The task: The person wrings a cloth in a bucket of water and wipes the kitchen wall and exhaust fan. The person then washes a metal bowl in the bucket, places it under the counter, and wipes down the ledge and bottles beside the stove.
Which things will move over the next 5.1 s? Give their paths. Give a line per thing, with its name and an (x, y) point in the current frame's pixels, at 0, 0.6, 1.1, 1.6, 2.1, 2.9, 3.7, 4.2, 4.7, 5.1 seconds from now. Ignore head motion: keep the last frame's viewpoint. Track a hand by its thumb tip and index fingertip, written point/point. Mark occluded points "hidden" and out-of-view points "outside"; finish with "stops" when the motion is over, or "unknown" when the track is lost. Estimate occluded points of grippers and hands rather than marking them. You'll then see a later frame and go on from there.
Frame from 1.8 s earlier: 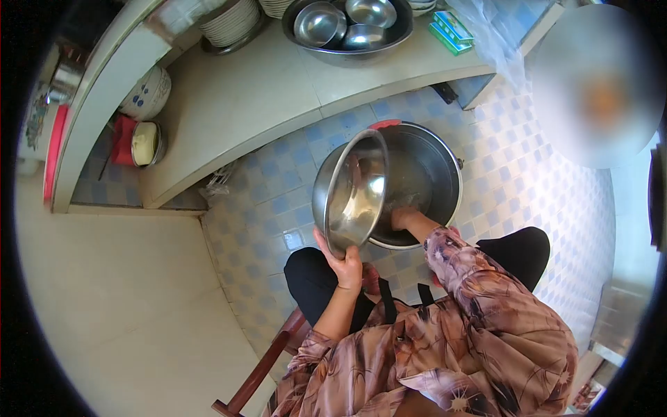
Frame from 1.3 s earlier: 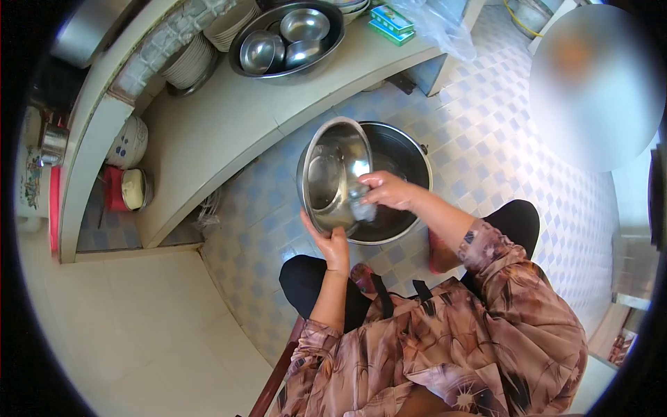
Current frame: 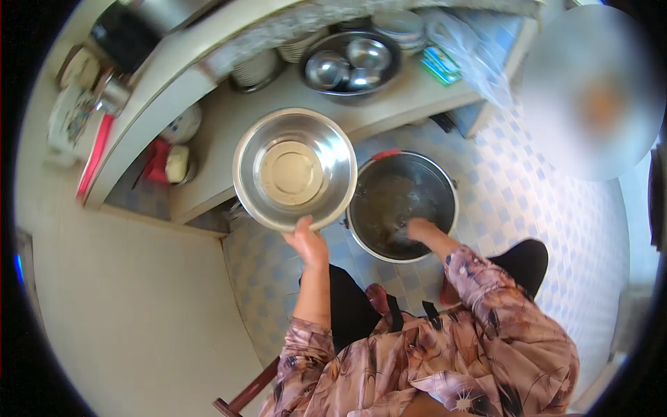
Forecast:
wide stainless steel basin: (294, 170) (265, 153) stops
grey-white cleaning cloth: (402, 229) (403, 217) (408, 240) (401, 216) (398, 216) (408, 215) (409, 224) (405, 223) (398, 217) (390, 233)
left hand: (306, 218)/(285, 205) (300, 198)/(310, 195) (395, 218)/(407, 216) (394, 213)/(402, 208) (393, 206)/(407, 203) (419, 215)/(418, 217) (415, 226)/(415, 229) (412, 228)/(406, 231) (385, 215)/(387, 214) (367, 214)/(376, 213)
right hand: (409, 235)/(409, 232) (419, 221)/(414, 216) (411, 212)/(409, 204) (414, 227)/(407, 207) (402, 208)/(397, 199) (393, 201)/(388, 199) (395, 198)/(384, 196) (394, 202)/(394, 200) (413, 208)/(408, 202) (399, 242)/(393, 223)

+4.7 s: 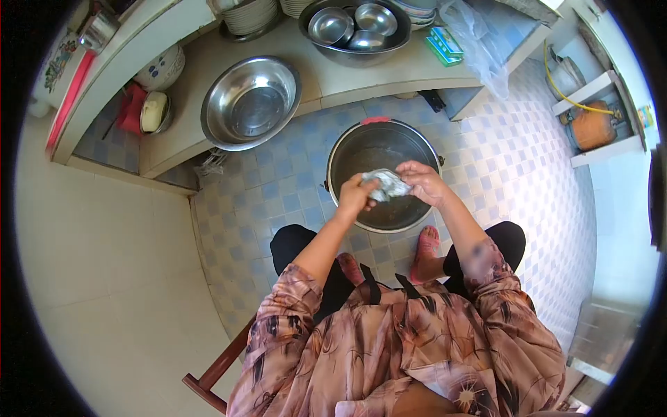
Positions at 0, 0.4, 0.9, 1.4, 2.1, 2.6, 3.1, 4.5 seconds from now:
wide stainless steel basin: (250, 103) (250, 103) (250, 102) (327, 141) (386, 185) (328, 154) (348, 160) (337, 141)
grey-white cleaning cloth: (386, 185) (377, 200) (421, 190) (382, 119) (311, 197) (339, 217) (290, 196) (333, 248)
left hand: (372, 181)/(374, 180) (356, 177)/(365, 177) (242, 136)/(252, 137) (330, 209)/(329, 199) (363, 253)/(361, 229) (327, 234)/(317, 219) (342, 245)/(333, 217) (336, 221)/(347, 218)
right hand: (403, 177)/(398, 170) (386, 210)/(381, 190) (435, 177)/(425, 170) (408, 119)/(406, 104) (319, 190)/(309, 183) (356, 213)/(346, 197) (319, 201)/(305, 179) (347, 237)/(334, 237)

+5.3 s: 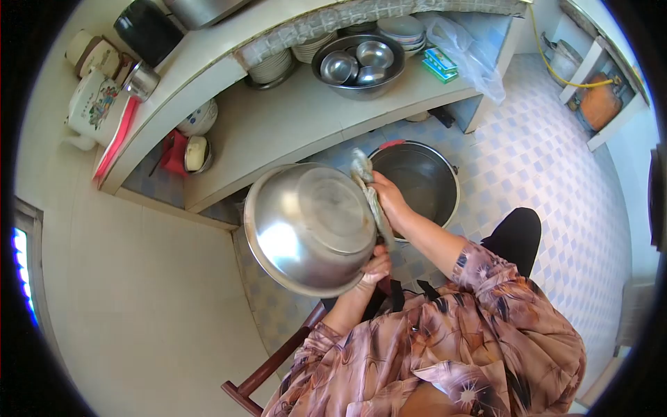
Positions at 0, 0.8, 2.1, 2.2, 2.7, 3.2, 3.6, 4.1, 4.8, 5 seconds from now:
wide stainless steel basin: (312, 228) (294, 242) (208, 231) (197, 226) (230, 198) (266, 197) (265, 211) (271, 273) (221, 212) (225, 197)
grey-white cleaning cloth: (367, 188) (342, 158) (296, 144) stops
left hand: (362, 237)/(378, 247) (332, 258)/(334, 242) (248, 233)/(248, 234) (240, 229)/(234, 237) (257, 194)/(257, 196) (271, 207)/(269, 204) (269, 220)/(267, 217) (269, 284)/(269, 284) (229, 239)/(229, 242) (234, 220)/(236, 222)
right hand: (363, 192)/(354, 184) (346, 154)/(331, 147) (300, 137)/(294, 130) stops

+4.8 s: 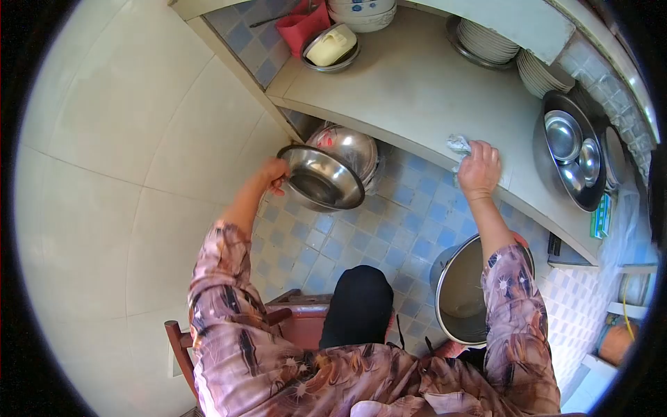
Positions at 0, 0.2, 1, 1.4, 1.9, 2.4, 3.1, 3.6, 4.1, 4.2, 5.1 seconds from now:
wide stainless steel basin: (321, 178) (341, 158) (342, 162) (331, 163) (331, 163) (331, 163) (319, 167) (322, 161) (322, 161) (322, 152) (335, 136)
steel pot with plastic-wrapped lid: (348, 152) (348, 152) (348, 152) (348, 152) (348, 152) (348, 152) (348, 152) (348, 152) (348, 152) (348, 152) (331, 148)
left hand: (289, 172)/(286, 176) (312, 154)/(313, 158) (317, 163)/(323, 165) (339, 203)/(338, 208) (321, 194)/(318, 195) (273, 170)/(282, 176) (290, 173)/(289, 180) (276, 169)/(273, 174) (290, 169)/(281, 166) (312, 189)/(306, 183) (344, 150)/(351, 150)

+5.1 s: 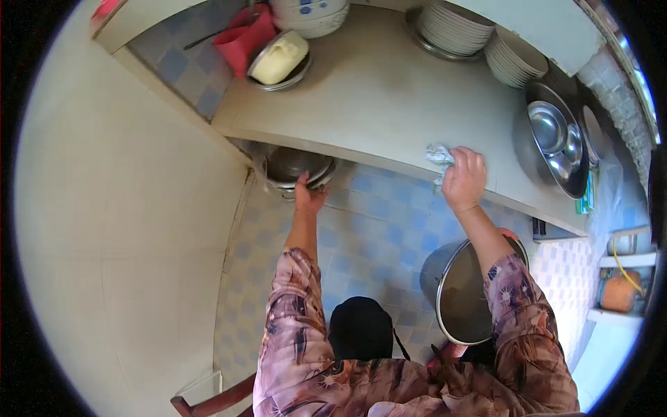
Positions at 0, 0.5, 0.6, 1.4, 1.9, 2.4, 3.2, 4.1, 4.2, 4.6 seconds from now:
grey-white cleaning cloth: (440, 158) (446, 157) (447, 156) (509, 327) (486, 355) (560, 415) hidden hidden hidden hidden
left hand: (308, 173)/(315, 172) (399, 223)/(389, 205) (435, 288)/(425, 259) (420, 287)/(420, 287) (457, 361)/(444, 350) (540, 351)/(531, 338) unknown
right hand: (453, 168)/(454, 152) (457, 169)/(459, 155) (457, 165)/(459, 153) (514, 327)/(504, 323) (490, 354)/(484, 351) (568, 410)/(560, 410) unknown

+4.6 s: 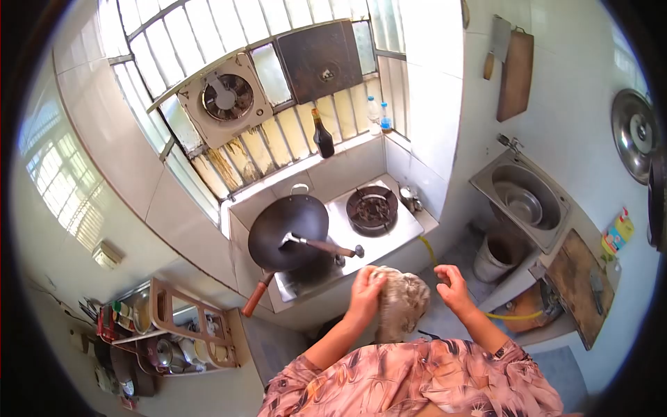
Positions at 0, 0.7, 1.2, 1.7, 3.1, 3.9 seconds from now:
grey-white cleaning cloth: (400, 300) (391, 186) (361, 127) (360, 132) (323, 156) (361, 139)
dark glass sauce bottle: (322, 137) (322, 137) (322, 137) (322, 137) (284, 147) (301, 144)
metal spatula with wooden handle: (316, 244) (310, 242) (304, 253) (313, 270) (313, 270) hidden
left hand: (383, 276)/(383, 274) (365, 209)/(367, 197) (335, 195)/(333, 191) (312, 153)/(309, 152) (281, 133)/(279, 132) (297, 129)/(295, 129)
right hand: (442, 284)/(438, 272) (387, 199)/(375, 198) (349, 127)/(345, 128) (359, 122)/(354, 126) (324, 162)/(323, 159) (355, 136)/(354, 135)

